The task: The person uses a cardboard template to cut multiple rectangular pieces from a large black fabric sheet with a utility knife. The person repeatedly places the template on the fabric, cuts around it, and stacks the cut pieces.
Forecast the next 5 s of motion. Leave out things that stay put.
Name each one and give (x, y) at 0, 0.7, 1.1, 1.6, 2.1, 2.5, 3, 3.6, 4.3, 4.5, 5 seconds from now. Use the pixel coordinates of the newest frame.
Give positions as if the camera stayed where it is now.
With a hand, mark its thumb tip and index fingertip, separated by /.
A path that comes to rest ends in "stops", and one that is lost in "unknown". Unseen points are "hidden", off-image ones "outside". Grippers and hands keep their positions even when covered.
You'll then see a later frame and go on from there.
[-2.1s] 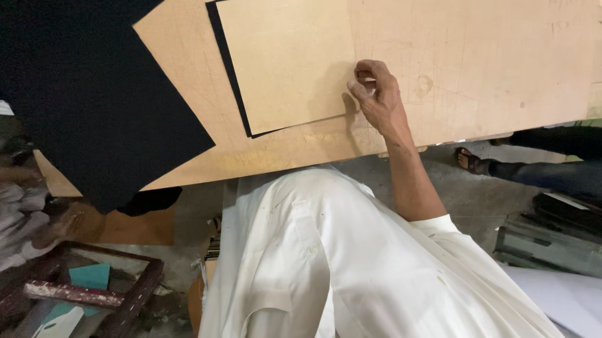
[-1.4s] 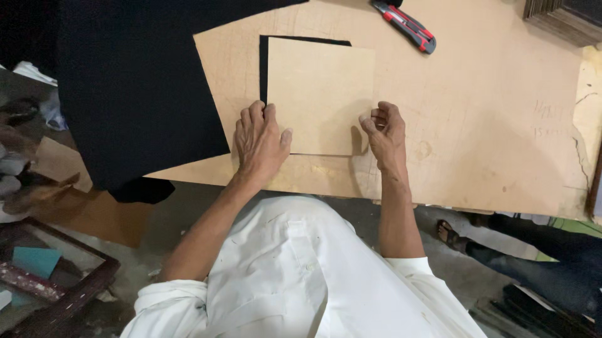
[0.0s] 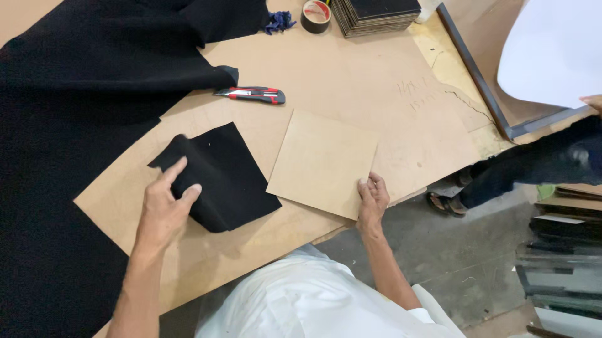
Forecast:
square cardboard template: (325, 164) (312, 170) (327, 163) stops
small black fabric square: (221, 178) outside outside outside outside stops
large black fabric sheet: (80, 117) (80, 117) (80, 117) (80, 117) (80, 117) (80, 117) (80, 117) (80, 117) outside outside (14, 168)
red and black utility knife: (252, 94) (252, 94) (252, 94) (252, 94) (252, 94) (252, 94) (252, 94) (252, 94) (250, 89) (275, 73) (324, 80)
left hand: (203, 187)/(191, 155) outside outside (361, 8)/outside (368, 27)/(358, 4) (365, 41)/(358, 9) (238, 185)/(228, 173) (150, 288)/(126, 281) (105, 162)/(110, 161) (82, 164)/(87, 167) (55, 217)/(53, 218)
right hand: (361, 181)/(365, 172) (347, 193)/(349, 182) (371, 136)/(376, 127) outside outside outside (323, 116)/(325, 95) (256, 154)/(255, 133) (275, 99)/(267, 72) (298, 84)/(296, 66) (247, 134)/(268, 128)

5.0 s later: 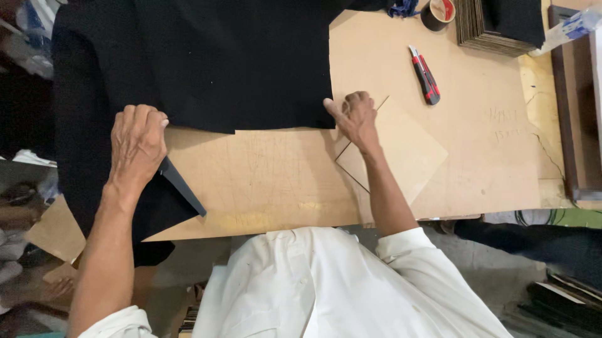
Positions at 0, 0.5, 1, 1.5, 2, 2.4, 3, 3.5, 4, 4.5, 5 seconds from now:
square cardboard template: (393, 155) (393, 155) (393, 155) (393, 155) (393, 155) (394, 157) (366, 137) (299, 101) (295, 109) (295, 112) (293, 106)
large black fabric sheet: (179, 66) (179, 65) (188, 93) (198, 93) (187, 104) (149, 106) stops
left hand: (163, 118)/(162, 119) (166, 122)/(165, 125) (186, 176)/(190, 177) (238, 176)/(230, 162) (264, 166)/(254, 148) (335, 177)/(336, 168) (300, 171)/(307, 154) (256, 140)/(257, 129) (254, 148)/(255, 137) (253, 151)/(253, 137) (253, 147)/(254, 132)
right hand: (330, 105)/(348, 107) (335, 112)/(343, 107) (359, 155)/(367, 151) (403, 189)/(434, 190) (401, 193)/(430, 193) (394, 205)/(420, 203) (400, 190)/(411, 171) (344, 131)/(343, 113) stops

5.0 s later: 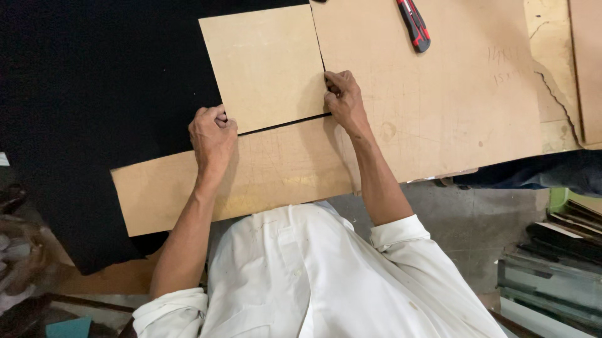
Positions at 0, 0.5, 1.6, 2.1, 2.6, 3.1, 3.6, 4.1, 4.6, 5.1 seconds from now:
square cardboard template: (266, 69) (263, 68) (252, 85) stops
large black fabric sheet: (108, 84) (108, 84) (108, 84) (108, 84) (108, 84) (125, 96) (107, 94) (118, 89) (111, 99) (89, 88)
red and black utility knife: (414, 23) (414, 23) (346, 34) (264, 65) (341, 56) (326, 106) (310, 112) (326, 134) (322, 138) (320, 127)
left hand: (230, 121)/(228, 104) (224, 119)/(223, 103) (184, 48)/(181, 33) (196, 53)/(186, 35) (194, 154)/(192, 142) (185, 147)/(185, 145) (179, 144)/(183, 145) (192, 165)/(193, 166) (201, 89)/(203, 76) (216, 88)/(195, 42)
right hand: (331, 94)/(326, 74) (321, 94)/(318, 74) (358, 50)/(362, 48) (297, 85)/(308, 74) (343, 80)/(355, 77) (332, 116)/(340, 113) (331, 114)/(332, 108) (344, 132)/(344, 122) (343, 134)/(342, 126) (327, 133)/(344, 132)

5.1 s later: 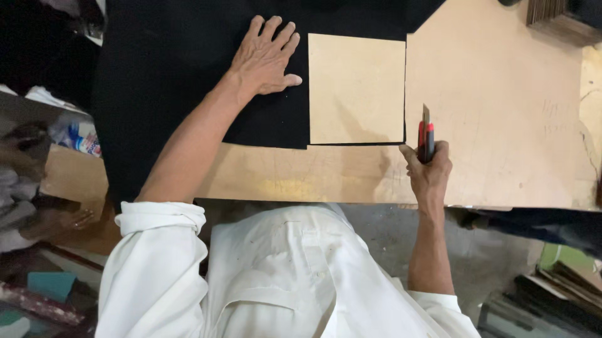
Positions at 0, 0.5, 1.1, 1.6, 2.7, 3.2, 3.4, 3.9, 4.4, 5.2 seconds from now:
red and black utility knife: (426, 138) (333, 80) (315, 61) (313, 58) (313, 109) (313, 158) (314, 180) (375, 67) (330, 20) (332, 26)
left hand: (301, 79)/(294, 31) (303, 92)/(302, 37) (292, 105)/(300, 36) (288, 108)/(296, 31) (291, 104)/(300, 31) (293, 101)/(271, 87) (296, 101)/(279, 83) (291, 95)/(291, 30) (308, 77)/(285, 30) (308, 83)/(292, 17)
right hand: (400, 145)/(416, 148) (329, 101)/(343, 78) (316, 84)/(324, 54) (315, 84)/(322, 51) (314, 136)/(323, 105) (313, 197)/(323, 159) (311, 223)/(322, 186) (382, 86)/(383, 64) (355, 25)/(343, 7) (357, 24)/(345, 12)

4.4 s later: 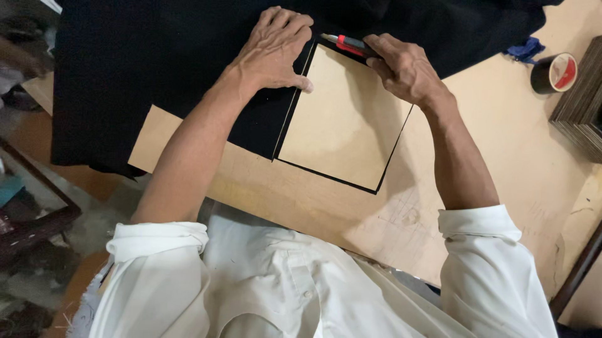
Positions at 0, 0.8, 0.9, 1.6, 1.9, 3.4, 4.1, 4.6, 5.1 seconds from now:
square cardboard template: (346, 120) (346, 120) (346, 120) (346, 120) (346, 120) (378, 152) (363, 150) stops
small black fabric square: hidden hidden hidden hidden (341, 180) (341, 180) (347, 83) (341, 100) (339, 99)
red and black utility knife: (350, 45) (351, 51) (358, 54) (441, 91) (462, 104) (474, 150) (474, 150) (491, 140) (361, 72)
left hand: (311, 91)/(305, 35) (309, 96)/(317, 25) (307, 93)/(316, 26) (320, 93)/(328, 28) (317, 92)/(326, 27) (317, 74)/(315, 42) (337, 84)/(326, 77) (335, 64)/(333, 39) (328, 77)/(341, 36)
right hand: (372, 60)/(367, 37) (376, 59)/(369, 43) (382, 64)/(376, 44) (469, 109)/(462, 95) (485, 120)/(482, 112) (406, 199)/(407, 192) (448, 183)/(464, 181) (485, 148)/(488, 140) (374, 90)/(380, 80)

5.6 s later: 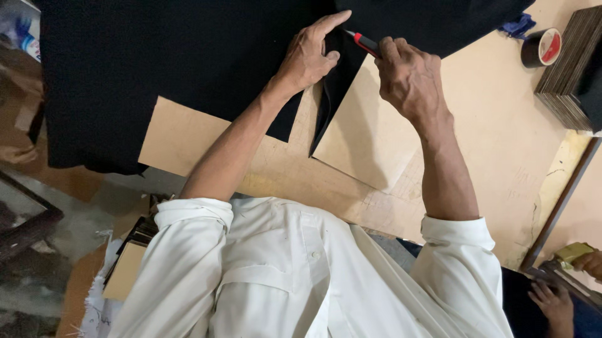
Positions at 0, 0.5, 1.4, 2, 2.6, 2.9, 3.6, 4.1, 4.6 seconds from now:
square cardboard template: (369, 127) (369, 127) (366, 125) (440, 160) (412, 155) (412, 155) (412, 155) (412, 155) (414, 147)
small black fabric square: (339, 75) (342, 76) (360, 68) (451, 86) outside outside (600, 77) outside outside
red and black utility knife: (367, 44) (405, 59) (456, 174) stops
left hand: (334, 55)/(346, 9) (336, 59)/(344, 4) (330, 107)/(334, 84) (373, 79)/(410, 20) outside outside (557, 66)/(564, 35) (453, 62)/(468, 37) (300, 94)/(305, 83)
right hand: (382, 58)/(387, 49) (417, 83)/(422, 72) (396, 150)/(415, 146) (457, 189)/(465, 181) (599, 73)/outside (594, 47)/outside outside (553, 138)/(601, 131) (423, 180)/(444, 181)

